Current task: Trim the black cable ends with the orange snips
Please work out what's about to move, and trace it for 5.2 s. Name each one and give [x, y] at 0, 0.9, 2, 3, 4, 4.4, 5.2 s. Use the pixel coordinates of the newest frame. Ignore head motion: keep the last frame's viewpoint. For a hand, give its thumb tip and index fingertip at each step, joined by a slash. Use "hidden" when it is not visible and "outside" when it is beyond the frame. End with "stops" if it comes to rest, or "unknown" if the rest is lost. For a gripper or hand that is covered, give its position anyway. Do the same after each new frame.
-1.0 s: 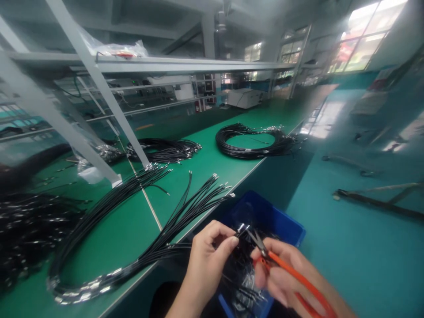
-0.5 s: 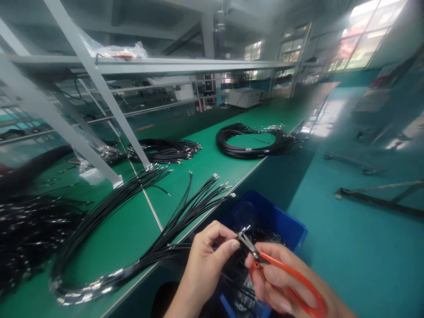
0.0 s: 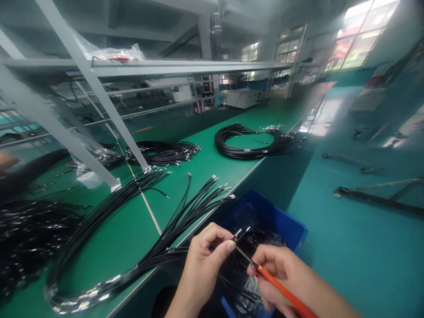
orange-handled snips: [268, 277] [251, 244] [246, 267] [252, 267] [273, 251] [285, 239] [295, 244]
black cable: [235, 238] [230, 245] [218, 239] [219, 241] hidden hidden hidden
black cable: hidden hidden hidden hidden [167, 231] [236, 211] [260, 253]
left hand: [235, 241]/[234, 248] [231, 247]/[234, 258] [220, 238]/[222, 250] [220, 244]/[221, 256] [164, 227]/[165, 232] [233, 222]/[238, 214] [258, 260]/[263, 268]
right hand: [253, 288]/[252, 272] [234, 239]/[238, 224] [229, 261]/[235, 240] [240, 268]/[232, 269] [276, 251]/[262, 239] [267, 229]/[266, 220] [275, 234]/[281, 221]

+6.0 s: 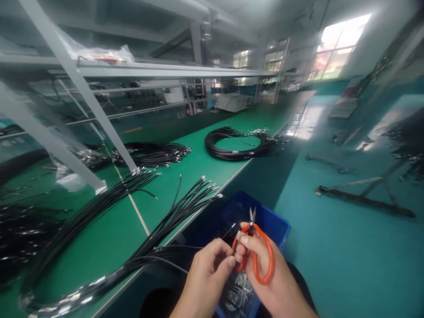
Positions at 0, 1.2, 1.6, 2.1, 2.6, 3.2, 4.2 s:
orange-handled snips: [256, 242] [247, 244] [249, 244] [247, 239] [246, 246] [237, 252] [240, 268]
black cable: [234, 252] [226, 239] [227, 245] [227, 245] [228, 244] [226, 243] [221, 236]
left hand: [235, 257]/[235, 265] [220, 242]/[231, 240] [227, 249]/[230, 249] [230, 247]/[227, 255] [230, 247]/[227, 256] [229, 248]/[226, 254] [223, 239]/[224, 242]
right hand: [243, 233]/[244, 226] [234, 235]/[235, 230] [234, 235]/[235, 230] [228, 232]/[237, 221] [231, 234]/[240, 222] [231, 244]/[232, 229] [220, 269]/[222, 260]

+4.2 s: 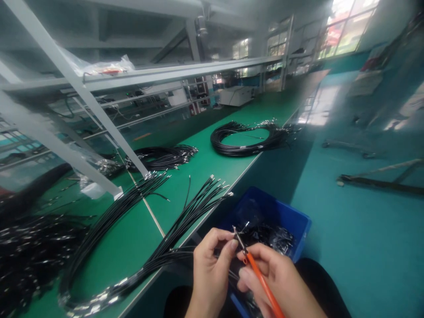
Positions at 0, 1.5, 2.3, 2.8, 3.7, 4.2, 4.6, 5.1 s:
orange-handled snips: [256, 270] [276, 249] [271, 249] [258, 260] [265, 263] [273, 259] [281, 244] [284, 236]
black cable: [234, 237] [245, 239] [245, 242] [241, 242] [233, 239] [240, 240] hidden hidden
left hand: [236, 240]/[237, 243] [243, 243]/[246, 248] [242, 244]/[244, 255] [239, 245]/[242, 254] [236, 243]/[234, 249] [245, 250]/[245, 254] [180, 230]/[183, 233] [182, 226]/[184, 223]
right hand: [235, 271]/[237, 262] [256, 247]/[262, 231] [250, 239]/[259, 227] [251, 251]/[253, 233] [256, 257]/[250, 271] [256, 265]/[254, 259] [277, 239]/[267, 235] [268, 231]/[264, 220]

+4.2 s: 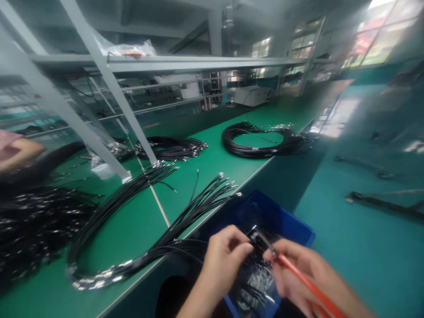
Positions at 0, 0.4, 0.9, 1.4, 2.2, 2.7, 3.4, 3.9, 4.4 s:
orange-handled snips: [289, 267] [298, 252] [299, 245] [303, 248] [292, 248] [288, 248] [277, 251] [281, 252] [280, 251]
black cable: hidden [186, 222] [189, 215] [265, 235] [263, 250] [262, 250] [254, 242] [250, 244] [243, 242]
left hand: [254, 252]/[254, 256] [187, 222]/[189, 224] [189, 218]/[191, 215] [263, 234]/[270, 235] [269, 259]/[257, 262] [268, 261]/[253, 263] [258, 240]/[254, 249] [250, 242]/[248, 248] [240, 244]/[248, 243]
right hand: [270, 269]/[265, 262] [296, 247]/[282, 240] [283, 237]/[277, 225] [282, 234]/[284, 224] [269, 236]/[276, 223] [266, 235]/[274, 225] [256, 241]/[264, 231] [263, 238]/[268, 231] [263, 238]/[267, 230]

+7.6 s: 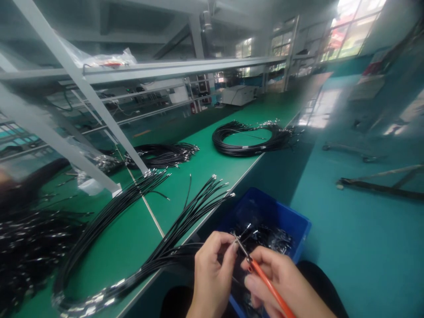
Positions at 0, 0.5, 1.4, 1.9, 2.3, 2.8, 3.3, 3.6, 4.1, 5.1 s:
orange-handled snips: [262, 276] [276, 259] [263, 251] [270, 270] [264, 267] [259, 272] [265, 247] [266, 247] [268, 249] [267, 274]
black cable: [235, 240] [241, 238] [246, 240] [232, 238] [236, 240] [233, 239] [240, 243] [242, 243] [241, 242] [228, 242]
left hand: [235, 244]/[239, 247] [239, 242]/[245, 244] [240, 248]/[245, 253] [232, 240]/[233, 244] [235, 245]/[238, 251] [232, 242]/[234, 246] [237, 247]/[242, 254] [238, 249]/[244, 252] [238, 249]/[244, 254] [228, 246]/[228, 253]
right hand: [244, 280]/[244, 271] [256, 258]/[260, 241] [252, 238]/[256, 226] [260, 285]/[249, 268] [251, 274]/[243, 266] [247, 288]/[245, 272] [244, 237]/[250, 227] [243, 238]/[251, 227] [245, 239]/[254, 228] [260, 290]/[245, 271]

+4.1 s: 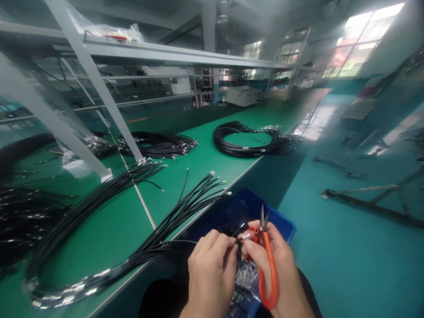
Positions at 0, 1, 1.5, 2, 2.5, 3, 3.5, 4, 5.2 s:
orange-handled snips: [264, 249] [262, 273] [257, 270] [260, 248] [252, 246] [240, 248] [284, 235] [290, 238] [285, 247]
black cable: [237, 240] [225, 239] [227, 244] [226, 241] [226, 245] [221, 247] [213, 249] hidden hidden
black cable: hidden hidden hidden hidden hidden hidden hidden [168, 212] [258, 247]
left hand: [233, 246]/[238, 252] [225, 243]/[224, 250] [227, 247]/[226, 255] [225, 245]/[228, 255] [225, 247]/[227, 259] [221, 250]/[225, 257] [209, 231]/[213, 231] [168, 213]/[169, 217] [262, 255]/[251, 263]
right hand: [242, 237]/[251, 227] [255, 289]/[239, 269] [245, 280]/[236, 270] [240, 247]/[245, 228] [233, 241]/[237, 223] [220, 249]/[225, 226] [266, 227]/[270, 215] [273, 225]/[275, 213] [265, 233]/[270, 221]

